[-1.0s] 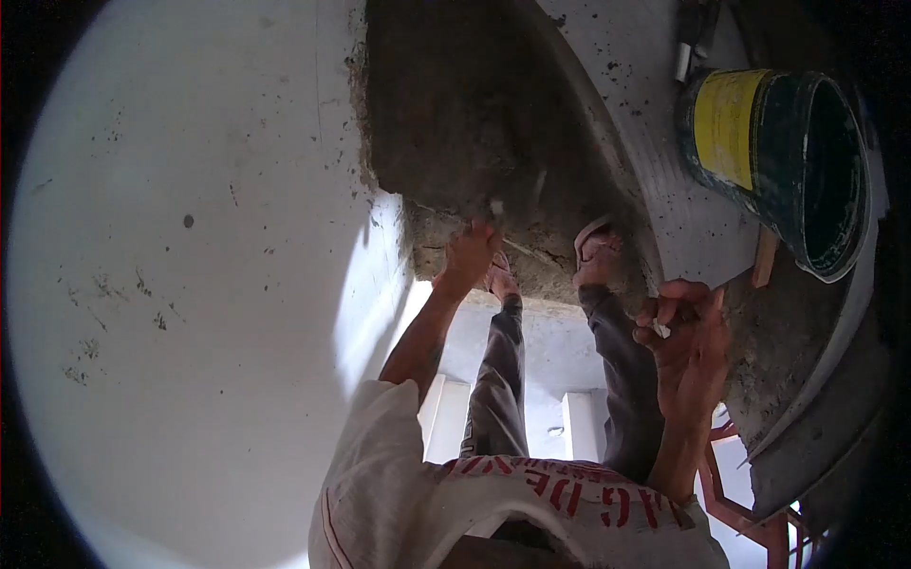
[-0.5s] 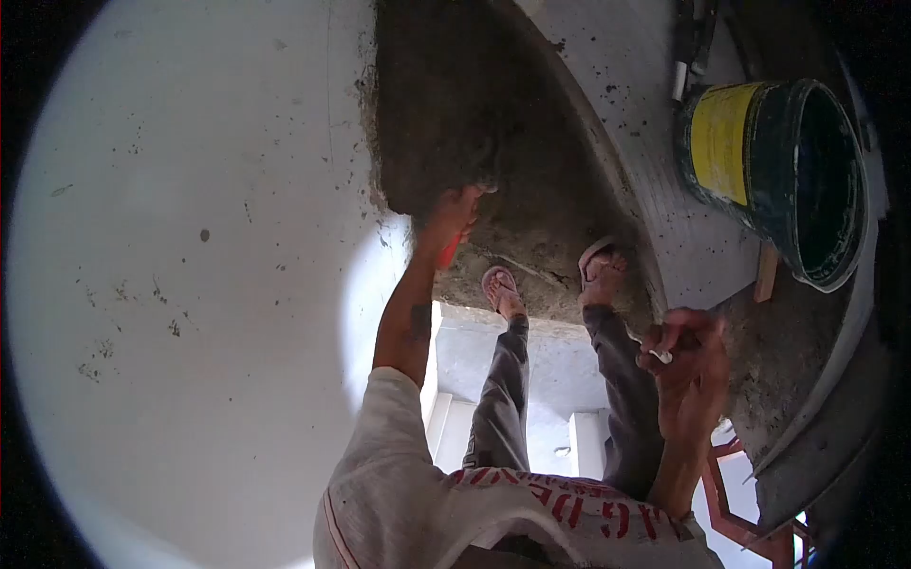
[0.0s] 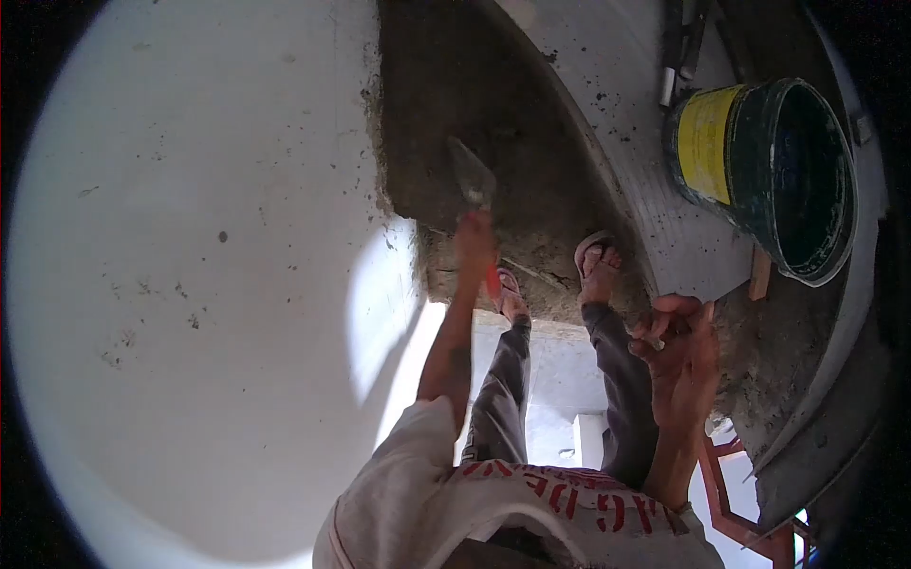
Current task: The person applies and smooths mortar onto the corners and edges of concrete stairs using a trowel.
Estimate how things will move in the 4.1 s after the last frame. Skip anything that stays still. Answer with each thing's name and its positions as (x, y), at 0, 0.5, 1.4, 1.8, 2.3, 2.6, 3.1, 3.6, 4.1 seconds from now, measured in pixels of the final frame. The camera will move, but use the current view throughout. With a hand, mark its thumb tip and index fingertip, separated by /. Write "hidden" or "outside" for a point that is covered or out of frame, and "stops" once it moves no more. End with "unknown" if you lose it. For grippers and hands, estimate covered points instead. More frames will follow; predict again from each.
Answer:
red-handled trowel: (477, 203) (508, 167) (495, 192) (470, 212) (503, 182) (466, 187) (449, 186) (391, 118) (418, 199)
white cigarette: (653, 341) (650, 349) (637, 346) (645, 350) (636, 337) (644, 336) (637, 339) (625, 343) (612, 347)
left hand: (494, 216)/(487, 220) (517, 209)/(511, 206) (491, 197)/(480, 202) (471, 212)/(476, 230) (513, 176)/(523, 194) (466, 199)/(462, 203) (456, 214)/(440, 195) (417, 140)/(394, 126) (455, 218)/(434, 210)
right hand: (721, 306)/(667, 302) (713, 302)/(659, 304) (705, 312)/(650, 308) (716, 324)/(663, 315) (699, 303)/(648, 302) (705, 293)/(654, 293) (703, 299)/(650, 302) (706, 328)/(652, 328) (677, 308)/(623, 313)

